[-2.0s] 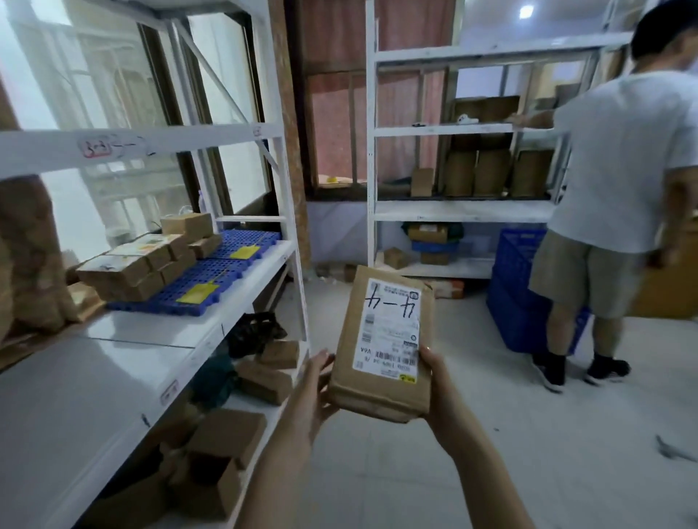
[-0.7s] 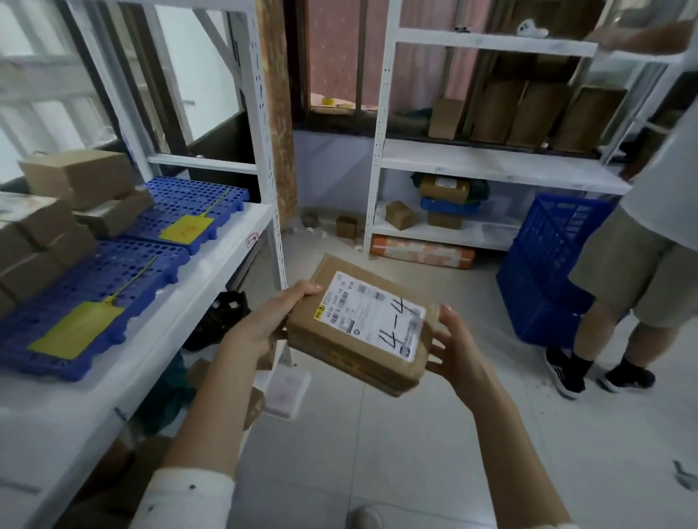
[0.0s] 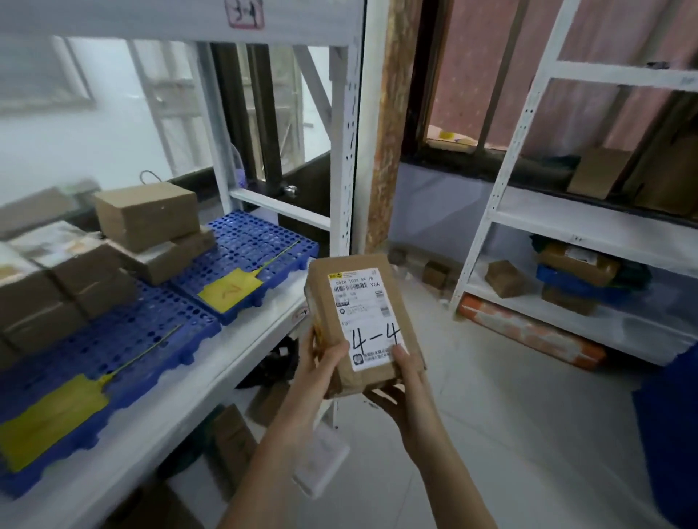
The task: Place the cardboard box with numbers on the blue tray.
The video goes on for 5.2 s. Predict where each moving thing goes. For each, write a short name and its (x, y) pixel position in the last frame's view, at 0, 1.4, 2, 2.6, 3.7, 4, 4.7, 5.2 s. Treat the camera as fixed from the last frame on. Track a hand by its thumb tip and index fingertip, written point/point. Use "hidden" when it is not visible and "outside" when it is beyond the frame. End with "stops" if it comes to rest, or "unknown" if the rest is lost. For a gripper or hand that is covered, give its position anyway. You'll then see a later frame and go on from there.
cardboard box with white label marked 4-4: (361, 323) (261, 191) (246, 179) (240, 179) (317, 179) hidden hidden hidden
left hand: (348, 340)/(332, 317) (242, 215)/(234, 226) (229, 204)/(208, 212) (233, 213)/(215, 205) (228, 411)/(166, 433) outside unknown
right hand: (389, 348)/(384, 349) (270, 199)/(266, 197) (248, 202)/(242, 189) (244, 199)/(243, 195) (227, 351)/(186, 324) outside unknown

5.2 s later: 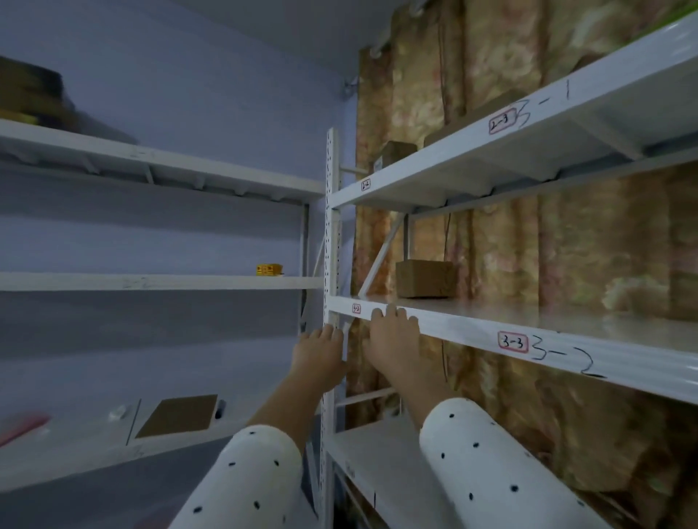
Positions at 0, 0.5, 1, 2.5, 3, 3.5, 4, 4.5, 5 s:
plain cardboard box marked 3-2: (424, 279) (424, 279) (424, 279) (421, 282) (426, 282) (421, 278) (404, 263) (368, 268) (291, 334)
left hand: (346, 353)/(341, 327) (320, 326)/(317, 308) (334, 299)/(335, 288) (396, 265)/(400, 269) (397, 258)/(411, 276) (388, 252)/(414, 266) (371, 253)/(398, 257) (344, 293)/(360, 259) (289, 315)/(306, 331)
right hand: (370, 329)/(376, 313) (344, 317)/(351, 304) (355, 288)/(371, 278) (417, 261)/(438, 265) (422, 259)/(433, 284) (412, 260)/(425, 277) (396, 256)/(397, 265) (349, 264)/(370, 270) (259, 326)/(287, 334)

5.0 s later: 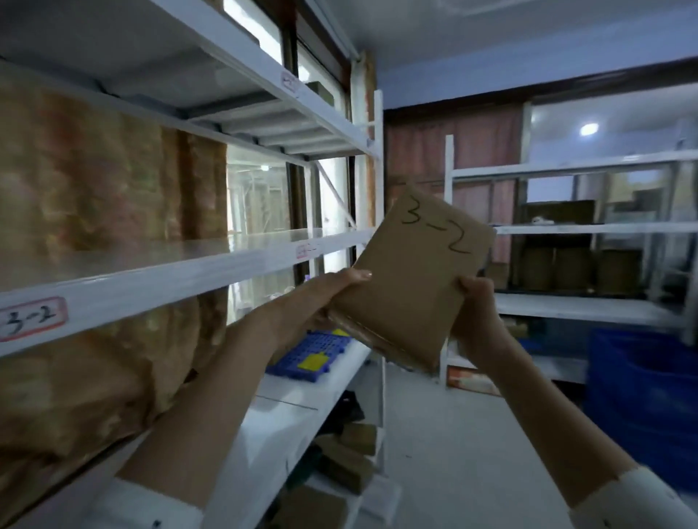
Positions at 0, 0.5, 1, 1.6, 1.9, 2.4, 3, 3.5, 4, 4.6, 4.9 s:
plain cardboard box marked 3-2: (412, 278) (510, 345) (514, 346) (504, 359) (504, 350) (467, 337) (427, 315) (398, 303) (359, 293) (333, 286) (328, 288)
left hand: (377, 275)/(373, 286) (491, 394)/(480, 310) (502, 387)/(484, 320) (485, 355)/(477, 360) (487, 339)/(487, 344) (456, 325)/(456, 334) (419, 307)/(420, 310) (394, 294)/(390, 301) (359, 283)/(350, 291) (332, 278)/(329, 283) (328, 279)/(320, 278)
right hand: (446, 280)/(428, 269) (605, 326)/(548, 350) (597, 330)/(555, 350) (519, 360)/(521, 367) (522, 347)/(517, 355) (481, 328)/(476, 339) (439, 309)/(436, 314) (411, 295)/(405, 300) (375, 286)/(368, 289) (345, 276)/(344, 280) (340, 278)/(339, 284)

